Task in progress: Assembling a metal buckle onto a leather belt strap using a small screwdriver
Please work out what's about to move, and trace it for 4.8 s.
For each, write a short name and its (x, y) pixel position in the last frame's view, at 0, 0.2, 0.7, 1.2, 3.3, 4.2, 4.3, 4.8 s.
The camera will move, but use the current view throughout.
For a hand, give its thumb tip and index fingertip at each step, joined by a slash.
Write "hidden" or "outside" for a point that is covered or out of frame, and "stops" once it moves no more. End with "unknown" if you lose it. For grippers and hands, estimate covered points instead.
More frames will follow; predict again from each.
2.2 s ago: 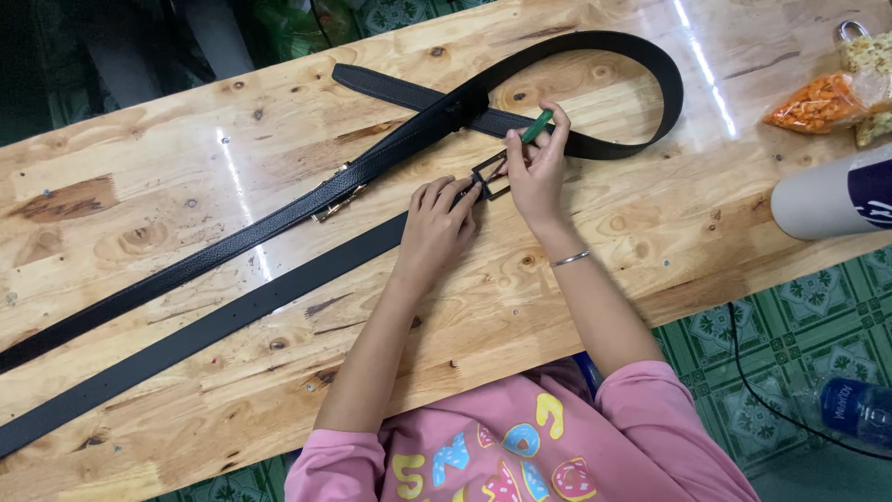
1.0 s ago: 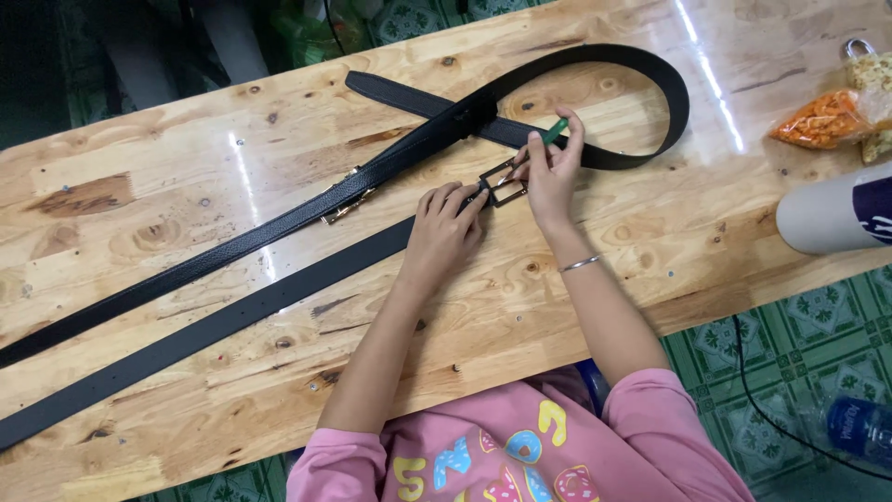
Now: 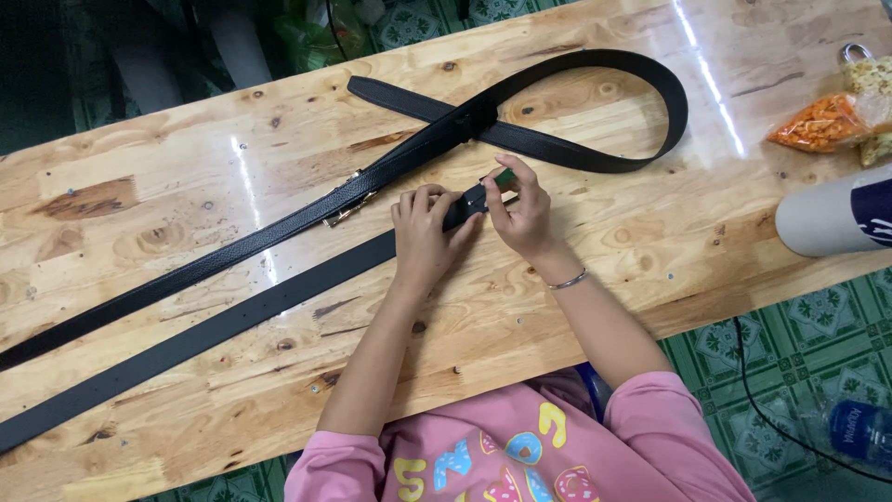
green-handled screwdriver: (502, 180) (502, 179) (494, 178) (489, 181) (488, 181) (483, 189) stops
right hand: (491, 179)/(502, 153) (492, 179)/(500, 155) (486, 181)/(491, 151) (481, 183)/(487, 157) (486, 184)/(490, 160) (477, 192)/(493, 181) (481, 192)/(493, 179) (475, 192)/(480, 178)

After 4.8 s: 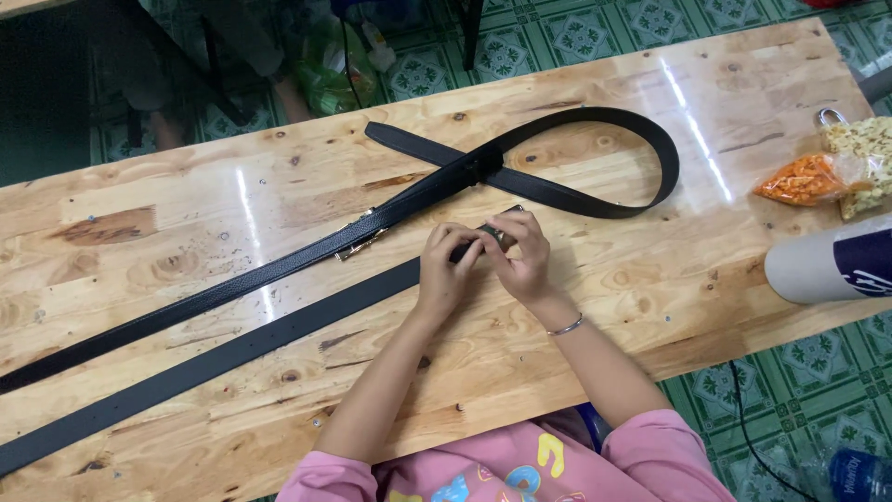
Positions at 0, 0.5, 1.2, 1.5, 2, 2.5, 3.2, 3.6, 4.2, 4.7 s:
green-handled screwdriver: (492, 233) (494, 228) (493, 229) (490, 228) (491, 227) (493, 225) (533, 212) (542, 211) (545, 214) (534, 233)
left hand: (481, 241)/(482, 234) (483, 243)/(485, 235) (441, 245)/(460, 226) (441, 245)/(463, 231) (441, 244)/(464, 234) (441, 243)/(464, 233) (374, 233)/(370, 211) (368, 246)/(343, 231) (358, 257)/(354, 233) (327, 278)/(331, 253)
right hand: (484, 232)/(489, 219) (489, 229)/(497, 216) (499, 221)/(501, 211) (497, 225)/(491, 209) (497, 225)/(493, 207) (501, 222)/(495, 207) (538, 195)/(548, 181) (556, 184)/(543, 179) (520, 194)/(524, 184) (444, 255)/(434, 222)

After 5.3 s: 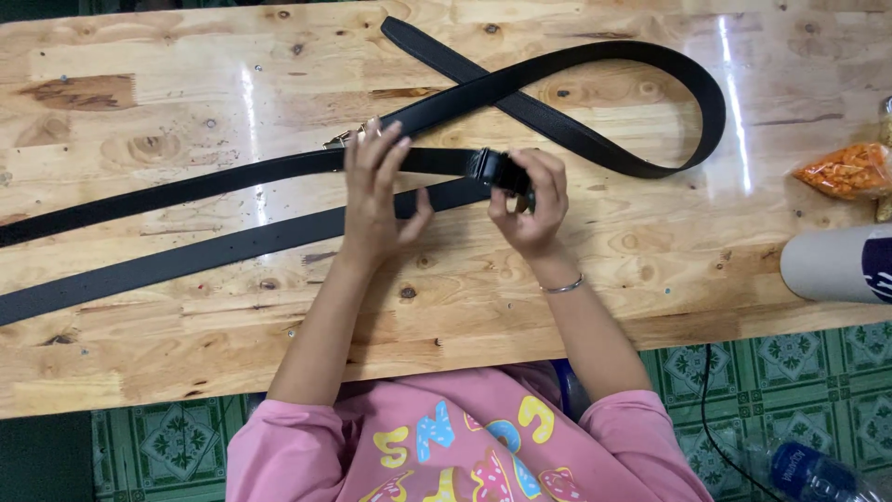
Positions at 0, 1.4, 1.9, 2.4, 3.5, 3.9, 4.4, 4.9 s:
green-handled screwdriver: (530, 199) (538, 185) (538, 188) (533, 191) (524, 180) (522, 182) (518, 192) (518, 184)
textured black belt with black buckle: (251, 174) (257, 140) (258, 147) (262, 148) (243, 148) (252, 149) (252, 149) (246, 168)
left hand: (422, 189)/(407, 137) (478, 218)/(476, 185) (477, 223)/(471, 191) (474, 227)/(470, 192) (466, 211)/(456, 179) (468, 212)/(460, 181) stops
right hand: (492, 187)/(514, 155) (565, 167)/(577, 156) (571, 169)/(583, 167) (568, 174)/(580, 175) (557, 173)/(563, 153) (550, 174)/(554, 158) (537, 186)/(543, 169) (533, 176)/(543, 160)

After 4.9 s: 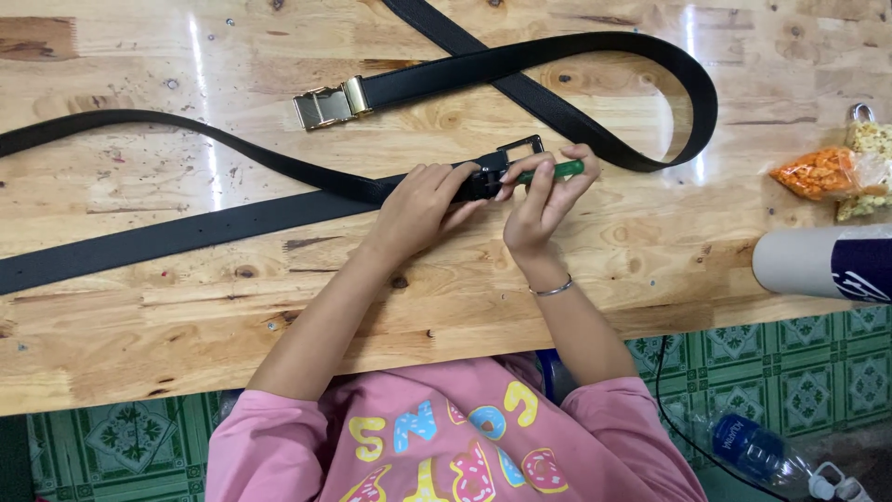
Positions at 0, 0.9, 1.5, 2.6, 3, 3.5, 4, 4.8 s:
green-handled screwdriver: (535, 174) (511, 178) (494, 189) (564, 147) (553, 147) (546, 144) stops
textured black belt with black buckle: (234, 141) (233, 147) (233, 148) (252, 150) (252, 150) (255, 163) (257, 169) (249, 201)
left hand: (481, 201)/(474, 167) (480, 206)/(469, 176) (480, 205)/(471, 176) (483, 207)/(494, 184) (485, 207)/(489, 189) (477, 207)/(469, 193) (481, 202)/(473, 192) (474, 188)/(457, 179)
right hand: (552, 166)/(563, 150) (538, 183)/(520, 149) (499, 199)/(481, 171) (595, 139)/(593, 112) (583, 137)/(580, 113) (573, 132)/(581, 118) (573, 132)/(578, 118) (535, 133)/(559, 114)

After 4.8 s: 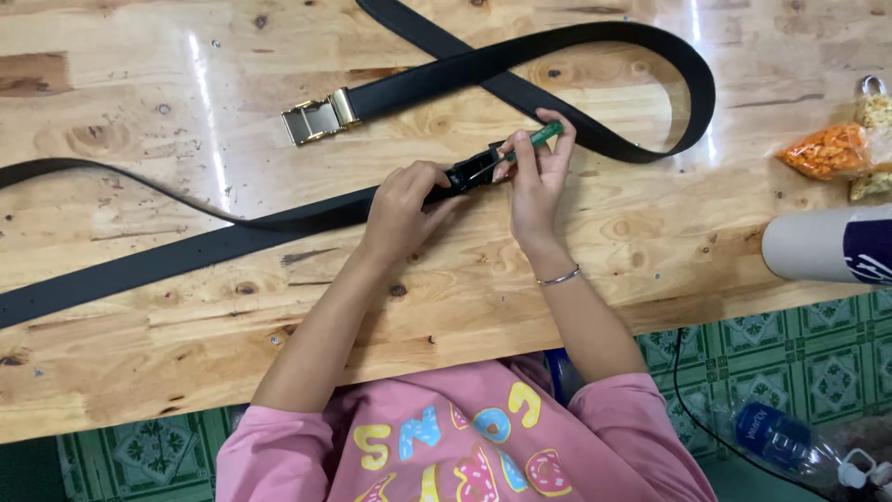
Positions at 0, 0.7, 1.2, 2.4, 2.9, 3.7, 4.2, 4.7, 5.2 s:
green-handled screwdriver: (530, 142) (520, 168) (537, 180) (497, 175) (503, 175) (531, 158) (535, 143) (581, 144) (485, 193)
textured black belt with black buckle: (237, 220) (236, 227) (238, 227) (239, 223) (236, 221) (229, 201) (227, 167) stops
left hand: (462, 191)/(444, 184) (460, 195)/(448, 155) (461, 191)/(447, 178) (458, 183)/(448, 153) (460, 181)/(456, 155) (451, 172)/(436, 126) (397, 158)/(375, 120) (357, 125)/(329, 90) (407, 154)/(369, 115)
right hand: (522, 131)/(545, 110) (512, 161)/(525, 145) (525, 170)/(535, 159) (441, 189)/(470, 127) (444, 179)/(461, 150) (494, 137)/(497, 130) (500, 135)/(516, 112) (574, 127)/(546, 122) (473, 200)/(470, 172)

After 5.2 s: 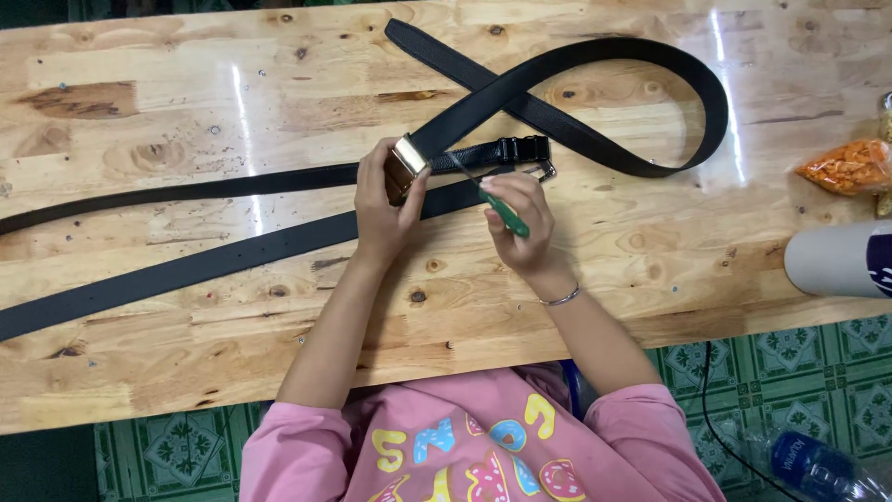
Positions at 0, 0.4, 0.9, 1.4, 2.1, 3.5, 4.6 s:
green-handled screwdriver: (498, 206) (470, 213) (468, 208) (449, 211) (446, 196) (454, 202) (449, 194)
black belt with gold buckle: (669, 57) (655, 55) (655, 57) (645, 55) (648, 55) (656, 53) (665, 47)
left hand: (427, 172)/(393, 136) (418, 163)/(386, 133) (420, 166)/(389, 134) (426, 175)/(402, 144) (427, 175)/(403, 144) (438, 184)/(421, 145) (441, 182)/(422, 142)
right hand: (486, 212)/(484, 187) (454, 211)/(454, 194) (450, 207)/(448, 188) (446, 222)/(433, 212) (456, 207)/(433, 205) (459, 200)/(446, 220) (455, 200)/(444, 212)

